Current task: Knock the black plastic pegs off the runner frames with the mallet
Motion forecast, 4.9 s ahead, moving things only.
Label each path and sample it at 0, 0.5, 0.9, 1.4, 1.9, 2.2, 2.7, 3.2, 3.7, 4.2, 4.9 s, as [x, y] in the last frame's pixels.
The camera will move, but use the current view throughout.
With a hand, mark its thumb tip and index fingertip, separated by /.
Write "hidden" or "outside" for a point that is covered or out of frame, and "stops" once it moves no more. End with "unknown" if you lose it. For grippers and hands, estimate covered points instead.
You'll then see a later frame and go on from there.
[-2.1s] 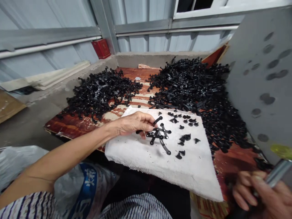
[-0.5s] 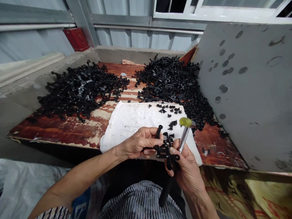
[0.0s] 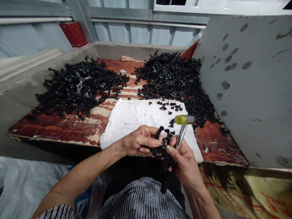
small mallet with yellow tip and black handle: [176, 150] [174, 149] [173, 151] [175, 154] [175, 158] [172, 159] [173, 164] [177, 156] [168, 155] [157, 145] [204, 143]
black plastic X-shaped runner frame: [159, 148] [155, 149] [155, 155] [155, 152] [156, 151] [156, 154] [159, 159] [156, 157] [147, 158] [138, 158] [153, 119]
black plastic X-shaped runner frame: [166, 151] [162, 150] [162, 152] [164, 151] [165, 151] [165, 153] [165, 155] [170, 150] [161, 146] [151, 132] [146, 104]
left hand: [163, 143]/[158, 144] [159, 145]/[155, 145] [160, 151]/[157, 150] [159, 146]/[154, 147] [154, 155]/[155, 147] [154, 162]/[155, 152] [161, 168]/[158, 158] [158, 161]/[156, 160] [148, 161]/[147, 163] [132, 155]/[134, 161] [156, 116]/[151, 115]
right hand: [166, 144]/[171, 149] [163, 145]/[167, 148] [162, 151]/[168, 149] [164, 148]/[171, 147] [166, 147]/[170, 146] [163, 149]/[167, 147] [162, 150]/[167, 149] [165, 145]/[171, 146] [157, 142]/[165, 142] [146, 128]/[157, 131] [195, 126]/[199, 129]

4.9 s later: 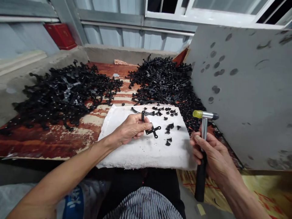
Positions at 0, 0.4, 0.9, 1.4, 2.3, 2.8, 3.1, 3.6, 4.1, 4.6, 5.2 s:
small mallet with yellow tip and black handle: [203, 152] [208, 153] [207, 149] [207, 149] [197, 129] [192, 120] [192, 119] [198, 117] [190, 120] [207, 144] [208, 144]
black plastic X-shaped runner frame: [150, 128] [165, 109] [163, 109] [162, 108] [161, 110] [161, 110] [161, 110] [162, 110] [160, 110] [168, 113] [169, 114]
left hand: [153, 125]/[147, 123] [167, 108]/[165, 107] [165, 107]/[161, 102] [166, 108]/[160, 102] [167, 109]/[163, 104] [166, 109]/[164, 105] [166, 109]/[164, 107] [166, 109]/[163, 107] [167, 109]/[163, 109] [171, 111]/[168, 115] [172, 112]/[166, 116]
right hand: [193, 135]/[196, 137] [202, 135]/[200, 137] stops

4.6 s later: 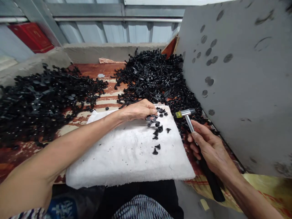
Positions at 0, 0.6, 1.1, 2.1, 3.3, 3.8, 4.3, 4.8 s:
small mallet with yellow tip and black handle: [199, 149] [200, 149] [200, 149] hidden [186, 127] [183, 126] [196, 129] [194, 135]
black plastic X-shaped runner frame: [153, 116] [155, 117] [155, 117] hidden hidden hidden [174, 121] [173, 123]
left hand: [157, 113]/[153, 119] [159, 115]/[152, 119] [159, 115]/[152, 119] [157, 115]/[151, 116] [155, 115]/[152, 117] [155, 115]/[151, 117] [173, 108]/[165, 115] [173, 116]/[169, 128]

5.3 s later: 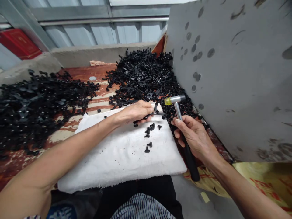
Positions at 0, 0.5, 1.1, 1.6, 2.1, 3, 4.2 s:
small mallet with yellow tip and black handle: [183, 134] [185, 138] [184, 138] [183, 139] [183, 123] hidden [185, 133]
black plastic X-shaped runner frame: [151, 113] [152, 116] [152, 115] [152, 116] [150, 115] [150, 115] [164, 118]
right hand: [172, 118]/[175, 124] [175, 121]/[179, 126] [174, 121]/[178, 126] [173, 122]/[176, 125] [180, 119]/[172, 105] unknown

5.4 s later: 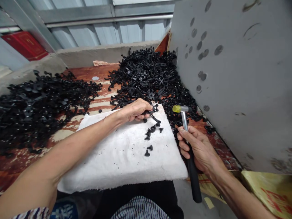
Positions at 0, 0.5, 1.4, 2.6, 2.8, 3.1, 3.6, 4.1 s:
left hand: [153, 111]/[149, 112] [152, 110]/[150, 112] [157, 105]/[153, 110] [151, 108]/[151, 114] [150, 109]/[150, 115] [149, 109]/[149, 114] [150, 114]/[148, 115] [150, 114]/[148, 116]

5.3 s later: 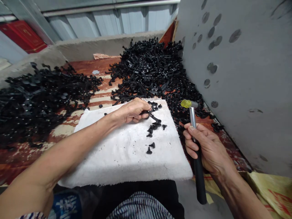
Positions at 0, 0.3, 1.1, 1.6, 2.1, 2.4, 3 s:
small mallet with yellow tip and black handle: [196, 147] [196, 147] [194, 148] [180, 119] [190, 115] [177, 119] [201, 148]
black plastic X-shaped runner frame: [149, 112] [150, 112] [149, 112] [148, 112] [148, 112] [147, 111] [129, 119]
left hand: [150, 109]/[149, 111] [151, 109]/[148, 111] [150, 110]/[145, 111] [151, 111]/[145, 110] [152, 113]/[144, 111] [151, 112]/[145, 112] [130, 116]/[122, 124]
right hand: [187, 125]/[187, 128] [187, 126]/[188, 129] [186, 125]/[183, 127] [178, 117]/[167, 100] [182, 113]/[173, 92] [179, 119]/[168, 103] [189, 129]/[191, 123]

